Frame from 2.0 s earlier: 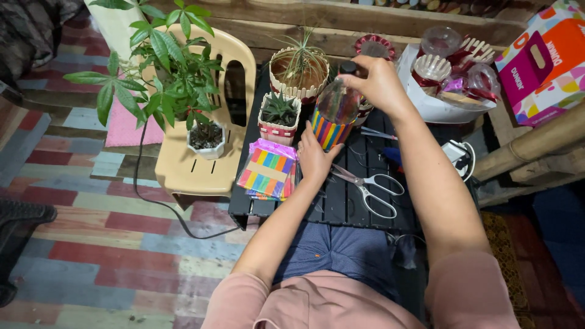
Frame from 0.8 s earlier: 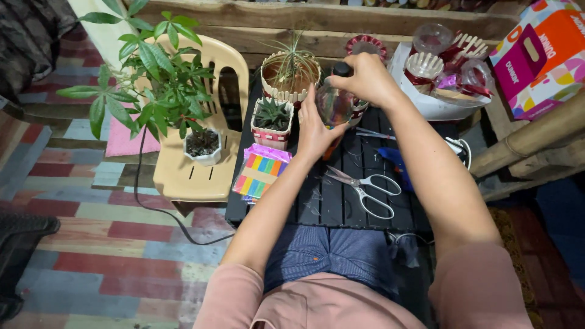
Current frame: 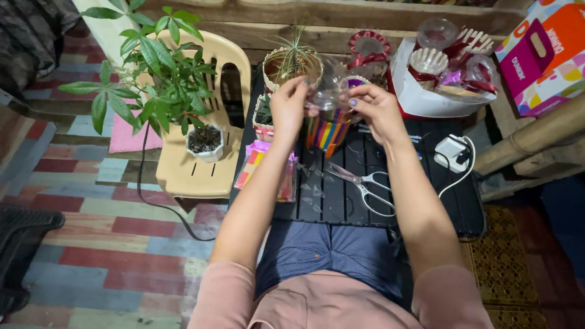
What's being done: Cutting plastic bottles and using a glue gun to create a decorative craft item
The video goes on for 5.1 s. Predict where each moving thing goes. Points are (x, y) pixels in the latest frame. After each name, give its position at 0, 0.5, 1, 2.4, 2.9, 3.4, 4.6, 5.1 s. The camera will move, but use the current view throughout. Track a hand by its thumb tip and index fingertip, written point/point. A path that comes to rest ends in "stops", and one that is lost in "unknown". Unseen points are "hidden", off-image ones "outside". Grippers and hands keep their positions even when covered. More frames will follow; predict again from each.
cut clear bottle top with black cap: (327, 87) (338, 106) (334, 108) (332, 112) (333, 113) (333, 113) (331, 109) (333, 108)
left hand: (307, 83)/(307, 77) (318, 85)/(321, 85) (314, 95)/(318, 99) (307, 108)/(310, 94) (306, 134)/(312, 112) (310, 136)/(314, 111) (314, 159)/(308, 136) (305, 141)/(301, 128)
right hand: (351, 100)/(352, 89) (355, 114)/(353, 100) (354, 113)/(349, 106) (383, 110)/(385, 116) (353, 126)/(364, 96) (347, 125)/(354, 100) (332, 146)/(349, 122) (342, 156)/(356, 132)

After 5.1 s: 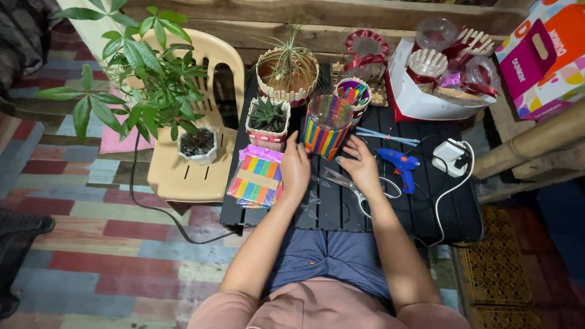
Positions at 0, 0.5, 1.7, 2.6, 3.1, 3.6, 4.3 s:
bunch of whitish glue scraps: (313, 196) (313, 196) (302, 186) (309, 245) (310, 241) (315, 248) (414, 162)
left hand: (300, 146)/(297, 132) (302, 135)/(300, 136) (283, 209)/(292, 202) (307, 222)/(309, 226) (306, 225)/(311, 228) (316, 235)/(326, 236) (370, 218)/(369, 206)
right hand: (339, 160)/(353, 135) (328, 157)/(343, 131) (309, 167)/(309, 154) (309, 245)/(300, 236) (311, 247)/(304, 230) (332, 236)/(325, 234) (421, 144)/(418, 139)

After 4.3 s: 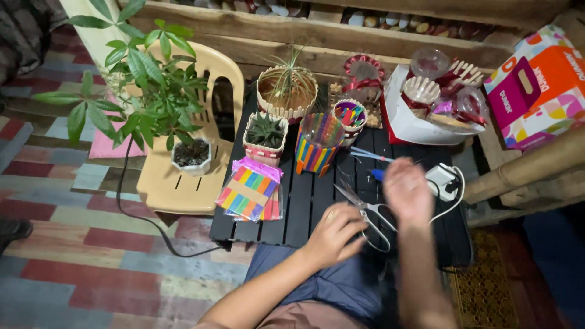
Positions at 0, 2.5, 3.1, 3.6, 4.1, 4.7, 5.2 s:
clear plastic cola bottle: hidden hidden hidden (439, 228) (334, 222) (294, 240) (299, 246)
red cola bottle label: hidden hidden hidden (422, 226) (341, 217) (301, 237) (307, 243)
packs of colored craft sticks: (250, 190) (250, 190) (250, 190) (256, 197) (249, 212) stops
left hand: (365, 238)/(364, 226) (331, 240)/(323, 245) (273, 205)/(251, 195) (288, 214)/(250, 189) (263, 217)/(271, 202) (252, 282)/(249, 234) (258, 286)/(258, 239)

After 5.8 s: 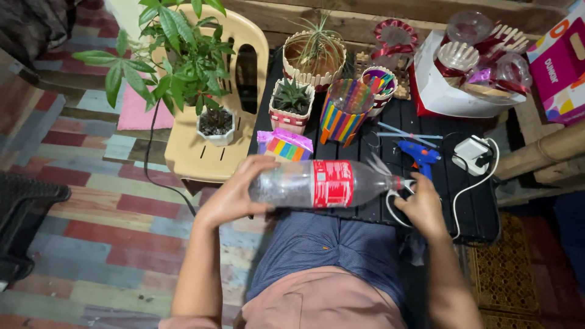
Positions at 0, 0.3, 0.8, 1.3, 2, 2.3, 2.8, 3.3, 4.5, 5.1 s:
white-handled scissors: (393, 183) (409, 177) (413, 191) (383, 216) (379, 206) (367, 202) (357, 201) (353, 224) hidden (394, 207)
clear plastic cola bottle: (324, 184) (323, 172) (322, 172) (316, 167) (314, 169) (314, 173) (316, 170) (322, 161) (338, 165) (340, 164)
red cola bottle label: (333, 184) (332, 172) (331, 173) (324, 168) (321, 170) (321, 174) (324, 171) (328, 160) (341, 162) (342, 163)
left hand: (270, 211)/(278, 167) (273, 194)/(284, 154) (273, 195)/(286, 155) (263, 183)/(278, 146) (262, 182)/(278, 145) (260, 181)/(279, 147) (263, 179)/(282, 148) (267, 183)/(281, 142) (305, 215)/(289, 175) (311, 219)/(295, 179)
right hand: (400, 200)/(412, 175) (410, 195)/(429, 169) (404, 205)/(406, 186) (383, 223)/(372, 224) (394, 211)/(383, 225) (377, 216)/(371, 218) (356, 223)/(354, 208) (364, 245)/(356, 224) (361, 182)/(359, 187) (402, 176)/(404, 182)

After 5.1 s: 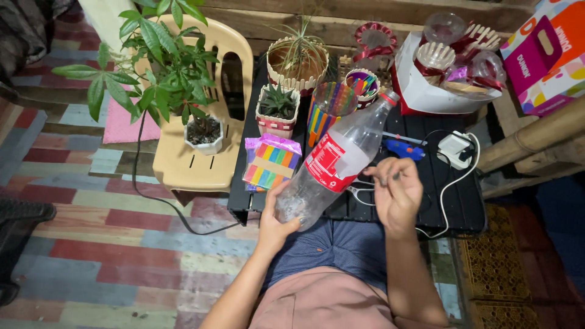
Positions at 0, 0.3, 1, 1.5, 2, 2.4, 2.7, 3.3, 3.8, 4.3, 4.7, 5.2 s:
clear plastic cola bottle: (331, 164) (322, 155) (325, 161) (325, 163) (318, 160) (317, 161) (328, 165) (335, 173) (330, 167) (322, 175) (318, 187) (318, 186)
red cola bottle label: (333, 163) (323, 154) (325, 160) (320, 163) (310, 161) (312, 161) (319, 166) (337, 172) (330, 165) (325, 169) (324, 177) (323, 177)
left hand: (305, 220)/(287, 182) (309, 219)/(279, 184) (314, 222)/(283, 190) (306, 227)/(288, 194) (302, 227)/(282, 193) (303, 227)/(280, 194) (302, 233)/(288, 195) (306, 233)/(303, 199) (315, 228)/(290, 198) (310, 227)/(285, 201) (301, 234)/(283, 200) (300, 233)/(285, 198)
right hand: (391, 172)/(393, 178) (351, 170)/(358, 168) (336, 181)/(336, 181) (357, 177)/(364, 177) (334, 186)/(351, 168) (334, 185)/(340, 165) (346, 185)/(348, 169) (354, 182)/(376, 158) (342, 184)/(357, 162) (331, 186)/(344, 169) (328, 201)/(331, 179) (331, 188)/(329, 180)

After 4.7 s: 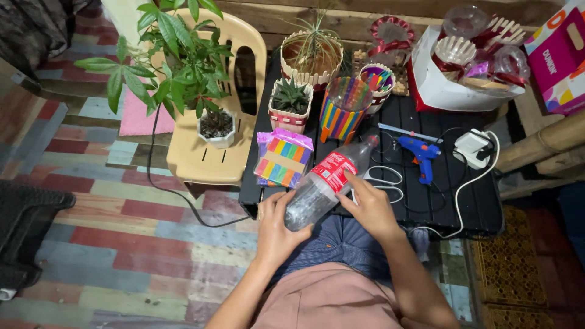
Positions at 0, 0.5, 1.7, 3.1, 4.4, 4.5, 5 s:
clear plastic cola bottle: (329, 181) (330, 180) (336, 195) (327, 168) (340, 156) (346, 148) (346, 148)
red cola bottle label: (335, 172) (335, 171) (348, 175) (360, 193) (368, 193) (366, 196) (360, 198)
left hand: (311, 228)/(294, 193) (311, 227)/(296, 191) (313, 233)/(309, 202) (307, 227)/(280, 199) (340, 203)/(303, 175) (349, 224)/(329, 203) (362, 215)/(358, 198)
right hand: (339, 196)/(342, 174) (342, 183)/(341, 174) (360, 151)/(358, 155) (339, 189)/(340, 182) (396, 167)/(384, 195) (384, 172)/(384, 194) (372, 180)/(364, 187)

